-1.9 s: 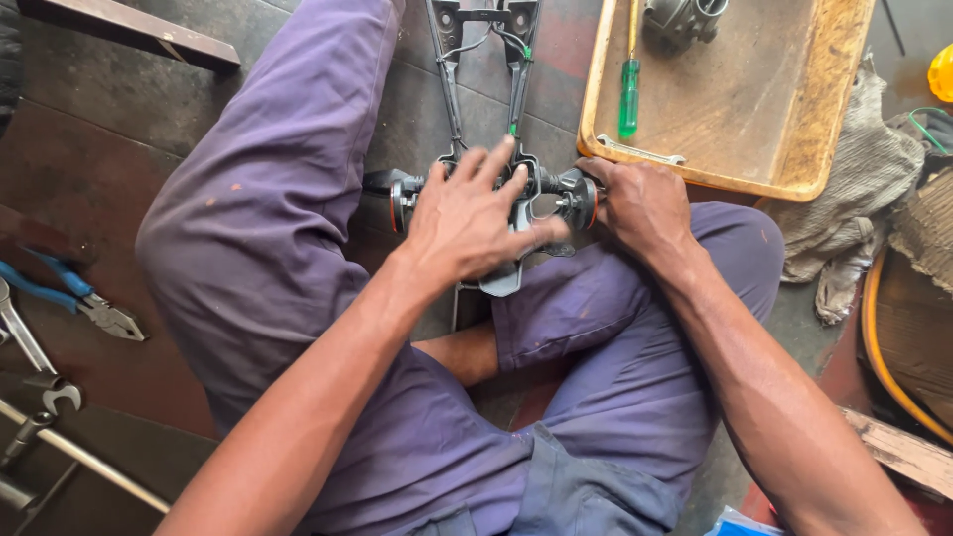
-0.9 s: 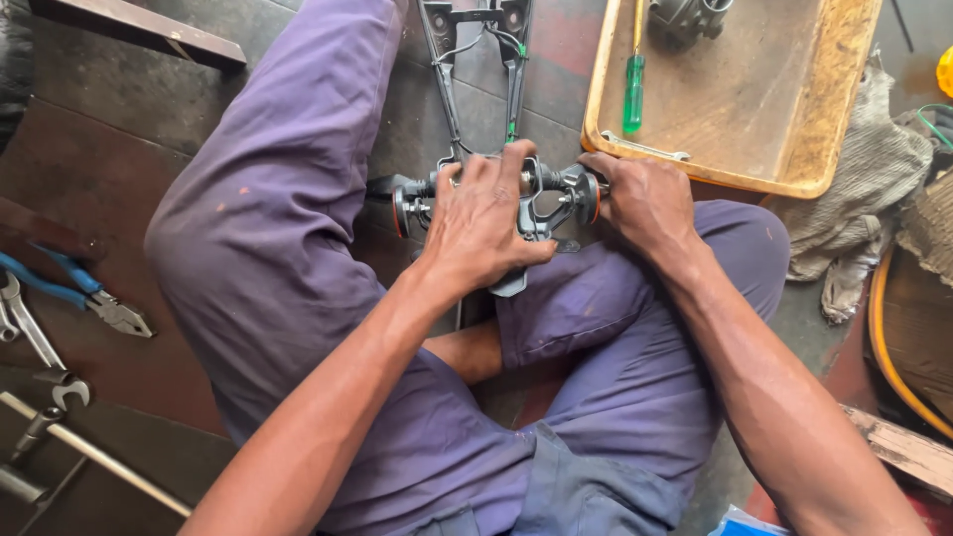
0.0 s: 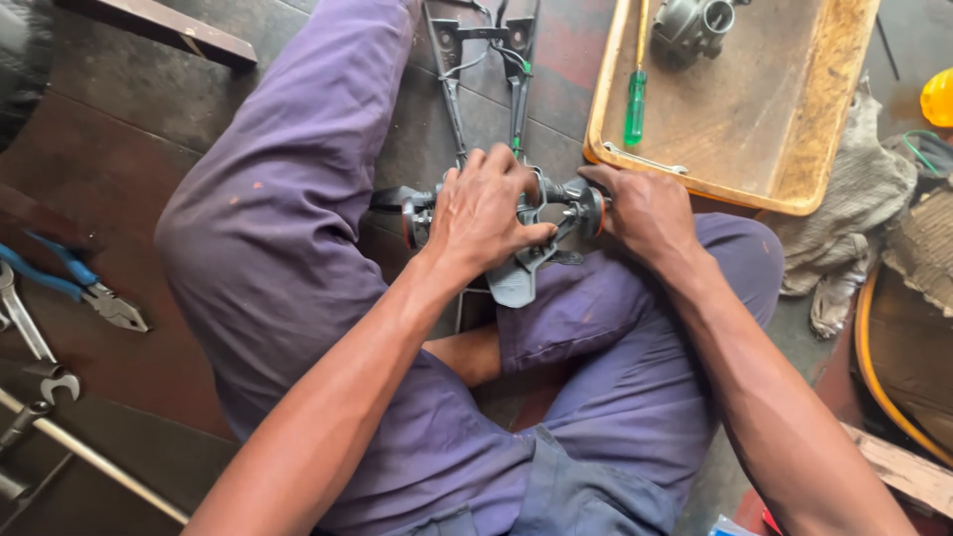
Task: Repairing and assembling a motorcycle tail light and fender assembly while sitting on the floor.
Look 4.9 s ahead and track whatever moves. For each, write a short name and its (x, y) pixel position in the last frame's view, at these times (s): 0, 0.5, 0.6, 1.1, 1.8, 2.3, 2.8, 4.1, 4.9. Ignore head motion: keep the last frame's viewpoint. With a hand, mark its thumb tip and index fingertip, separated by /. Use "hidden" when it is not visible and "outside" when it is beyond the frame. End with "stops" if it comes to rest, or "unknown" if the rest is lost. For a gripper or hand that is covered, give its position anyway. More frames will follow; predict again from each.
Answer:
steel combination wrench: hidden (595, 122) (559, 120) (558, 122) (564, 119) (546, 236) (564, 119) (583, 175) (546, 195)
left hand: (553, 233)/(531, 188) (515, 107)/(490, 77) (521, 115)/(492, 76) (529, 131)/(501, 78) (530, 131)/(502, 87) (527, 126)/(501, 82) (531, 132)/(503, 87) (531, 129)/(505, 90) (523, 144)/(502, 108)
right hand: (592, 200)/(588, 167) (562, 131)/(562, 119) (526, 124)/(542, 139) (551, 116)/(546, 136) (559, 94)/(571, 112) (531, 256)/(539, 242) (557, 98)/(563, 123) (576, 176)/(577, 176) (534, 203)/(537, 195)

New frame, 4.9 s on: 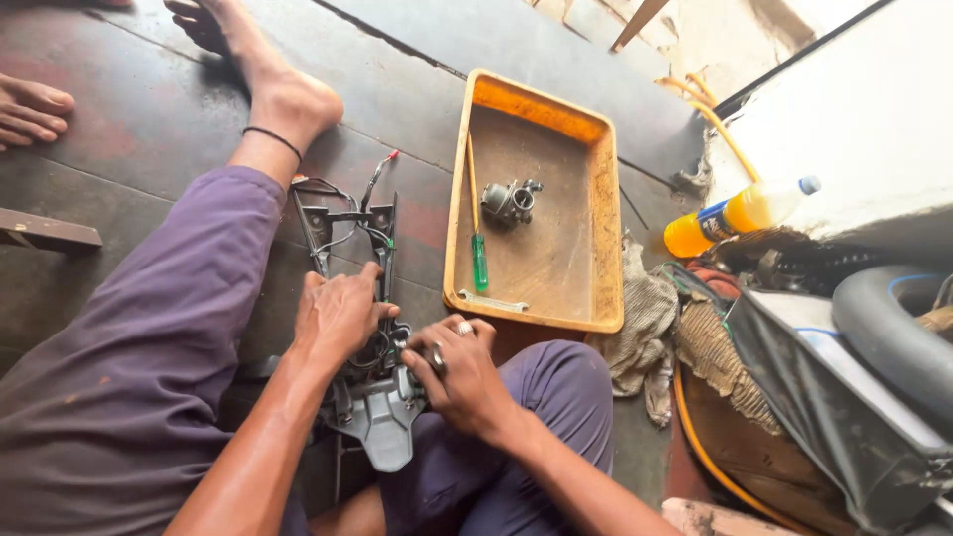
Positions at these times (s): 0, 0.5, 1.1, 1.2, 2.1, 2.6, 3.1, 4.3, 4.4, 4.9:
motorcycle tail light and fender assembly: (372, 350) (388, 340) (383, 340) (383, 339) (381, 339) (381, 336) (379, 333) (385, 339) stops
steel combination wrench: (421, 348) (434, 374) (427, 295) (426, 306) (463, 323) (439, 300) (437, 295) (431, 302) (433, 330) (438, 306)
left hand: (395, 305)/(374, 278) (409, 301)/(378, 276) (400, 298)/(380, 273) (403, 300)/(378, 271) (403, 343)/(400, 324) (408, 344)/(396, 325) (410, 338)/(397, 327) (383, 312)/(379, 286) (386, 317)/(376, 286) (384, 313)/(375, 300)
right hand: (412, 357)/(414, 349) (425, 398)/(427, 378) (416, 290)/(422, 288) (416, 307)/(420, 304) (466, 312)/(465, 315) (436, 285)/(440, 294) (436, 282)/(438, 287) (421, 294)/(428, 296) (422, 332)/(430, 323) (433, 296)/(440, 295)

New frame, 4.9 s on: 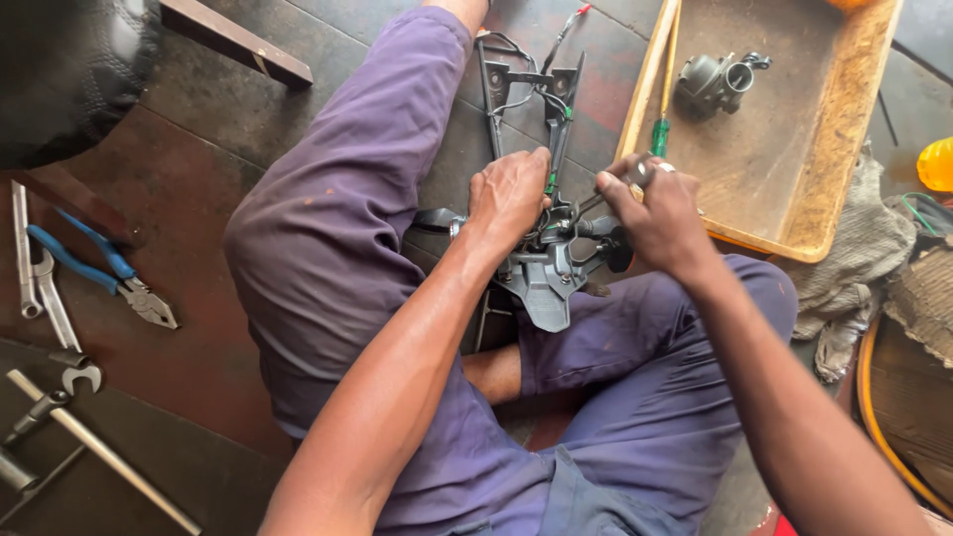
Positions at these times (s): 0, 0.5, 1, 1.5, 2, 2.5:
steel combination wrench: (606, 192) (590, 178) (587, 180) (587, 204) (605, 195) (598, 189)
right hand: (604, 178)/(611, 180) (581, 169)/(588, 183) (584, 176)/(590, 180) (583, 200)/(591, 192) (607, 185)/(613, 189) (593, 183)/(605, 178)

